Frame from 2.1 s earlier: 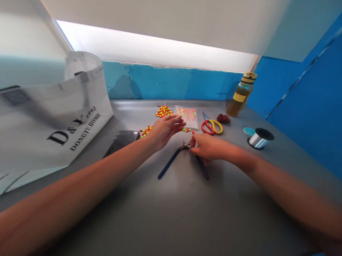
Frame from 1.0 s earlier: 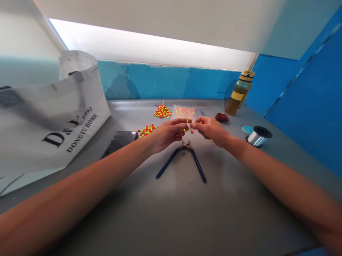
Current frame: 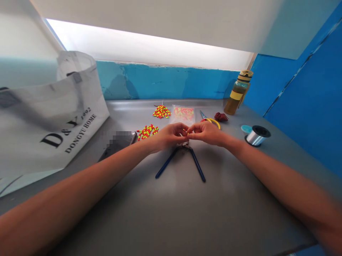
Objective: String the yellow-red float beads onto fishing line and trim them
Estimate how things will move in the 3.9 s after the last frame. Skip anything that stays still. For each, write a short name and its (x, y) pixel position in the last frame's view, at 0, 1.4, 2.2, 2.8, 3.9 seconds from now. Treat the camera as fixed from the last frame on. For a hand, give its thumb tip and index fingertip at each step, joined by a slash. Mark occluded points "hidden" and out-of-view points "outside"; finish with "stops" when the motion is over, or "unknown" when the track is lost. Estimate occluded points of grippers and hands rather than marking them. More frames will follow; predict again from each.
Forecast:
left hand: (191, 140)/(191, 136) (190, 146)/(190, 147) (191, 149)/(188, 149) (191, 149)/(188, 149) (184, 125)/(180, 123)
right hand: (188, 137)/(187, 137) (186, 146)/(189, 148) (186, 148)/(187, 150) (186, 149)/(188, 149) (187, 136)/(190, 140)

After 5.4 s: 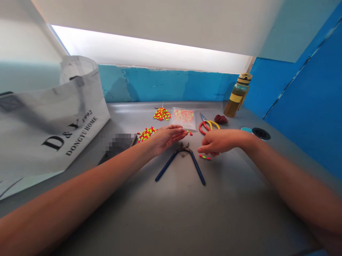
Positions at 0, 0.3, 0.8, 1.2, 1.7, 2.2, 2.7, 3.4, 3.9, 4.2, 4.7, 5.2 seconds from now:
blue-handled cutting pliers: (182, 155) (182, 156) (185, 147) (200, 127) (198, 124) (198, 133) (196, 133) (199, 138) (198, 138) (199, 137) stops
fishing line strung with float beads: (205, 157) (205, 157) (205, 157) (205, 158) (204, 157) (204, 157) (204, 157) (204, 156) (204, 156) (204, 155) (199, 153) (199, 155)
left hand: (184, 132)/(181, 128) (185, 131)/(182, 129) (185, 137)/(185, 133) (185, 136)/(184, 134) (186, 135)/(185, 132) (186, 133)/(184, 130) (184, 131)/(185, 133) (185, 130)/(186, 133) (186, 132)/(186, 133) (188, 135)/(188, 136) (192, 139)/(190, 139) (194, 147)/(187, 143)
right hand: (197, 153)/(212, 157) (193, 162)/(197, 163) (193, 149)/(198, 147) (200, 128)/(212, 133) (200, 133)/(200, 134) (194, 141)/(199, 141) (188, 135)/(195, 143) (190, 130)/(193, 141) (190, 130)/(195, 142) (191, 127)/(197, 140) (195, 124)/(196, 137) (194, 124)/(196, 137)

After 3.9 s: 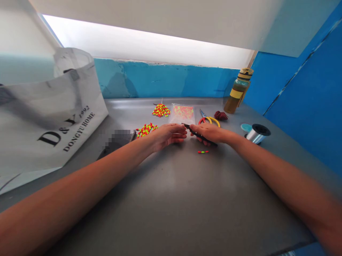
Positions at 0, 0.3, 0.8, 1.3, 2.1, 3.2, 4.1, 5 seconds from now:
fishing line strung with float beads: (203, 152) (203, 152) (198, 149) (199, 151) (194, 154) stops
left hand: (186, 129)/(185, 129) (188, 131)/(187, 132) (191, 135)/(189, 135) (193, 143)/(187, 139) (195, 147)/(190, 143) (186, 141)/(190, 135) (186, 141)/(191, 133) (183, 127)/(181, 127)
right hand: (189, 126)/(194, 138) (191, 123)/(196, 136) (194, 120)/(195, 133) (194, 120)/(195, 133) (194, 120)/(195, 132) (193, 133)/(198, 136) (194, 134)/(196, 135) (193, 136)/(193, 137)

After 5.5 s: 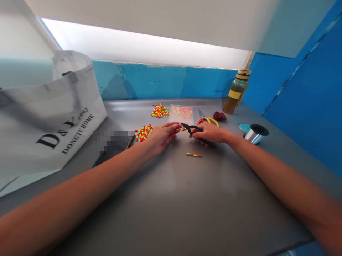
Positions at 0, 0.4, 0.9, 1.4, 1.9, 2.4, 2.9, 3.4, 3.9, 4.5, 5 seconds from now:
blue-handled cutting pliers: (193, 130) (192, 133) (192, 132) (192, 132) (192, 132) (191, 132) (192, 132) (191, 135) (190, 134) (193, 134) (188, 140)
left hand: (179, 127)/(179, 125) (177, 126)/(178, 123) (178, 125)/(177, 124) (179, 125)/(178, 124) (178, 125)/(178, 124) (178, 125)/(178, 123) (179, 125)/(181, 126) (182, 129)/(184, 130) (182, 129)/(184, 129) (181, 126)/(180, 128) (179, 121)/(178, 122)
right hand: (191, 138)/(191, 139) (192, 140)/(193, 143) (191, 139)/(193, 142) (192, 139)/(193, 143) (191, 139)/(194, 143) (191, 139)/(194, 142) (191, 139)/(193, 143) (191, 141)/(191, 144) (191, 140)/(190, 143) (192, 143)/(193, 143) (183, 149)/(185, 144)

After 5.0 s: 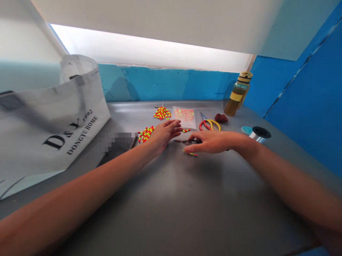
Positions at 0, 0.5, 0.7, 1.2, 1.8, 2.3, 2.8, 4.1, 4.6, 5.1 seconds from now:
blue-handled cutting pliers: (190, 142) (187, 173) (185, 171) (186, 169) (186, 170) (186, 167) (183, 155) stops
fishing line strung with float beads: (191, 154) (185, 152) (185, 151) (186, 149) (199, 156) hidden hidden (201, 149) stops
left hand: (181, 123)/(180, 124) (181, 120)/(180, 122) (181, 119)/(180, 121) (180, 118)/(180, 119) (178, 117)/(179, 118) (180, 120)/(181, 121) (186, 115)/(184, 118) (183, 119)/(182, 123) (185, 119)/(185, 123) (189, 126)/(188, 128)
right hand: (185, 151)/(187, 146) (180, 168)/(186, 155) (179, 161)/(189, 152) (177, 163)/(192, 163) (180, 142)/(178, 132) (185, 161)/(190, 161) (179, 147)/(190, 144) (184, 127)/(183, 135) (184, 130)/(180, 127) (185, 131)/(183, 134)

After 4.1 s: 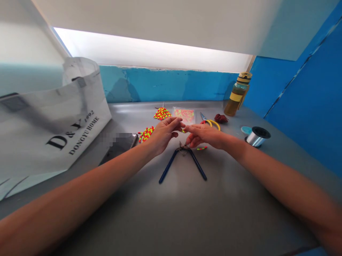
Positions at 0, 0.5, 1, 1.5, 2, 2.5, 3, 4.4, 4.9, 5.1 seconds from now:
yellow-red float bead: hidden hidden hidden (186, 124) (188, 129) (184, 122) (187, 131) hidden hidden hidden
left hand: (183, 119)/(182, 123) (185, 120)/(184, 123) (189, 127)/(188, 129) (189, 126)/(188, 126) (188, 131)/(188, 131) (187, 127)/(186, 126) (189, 136)/(189, 136) (189, 145)/(189, 144) stops
right hand: (184, 128)/(183, 136) (184, 130)/(180, 127) (185, 131)/(182, 134) (184, 130)/(181, 132) (188, 130)/(189, 132) (186, 135)/(185, 137) (189, 132)/(187, 131) (184, 143)/(185, 143) stops

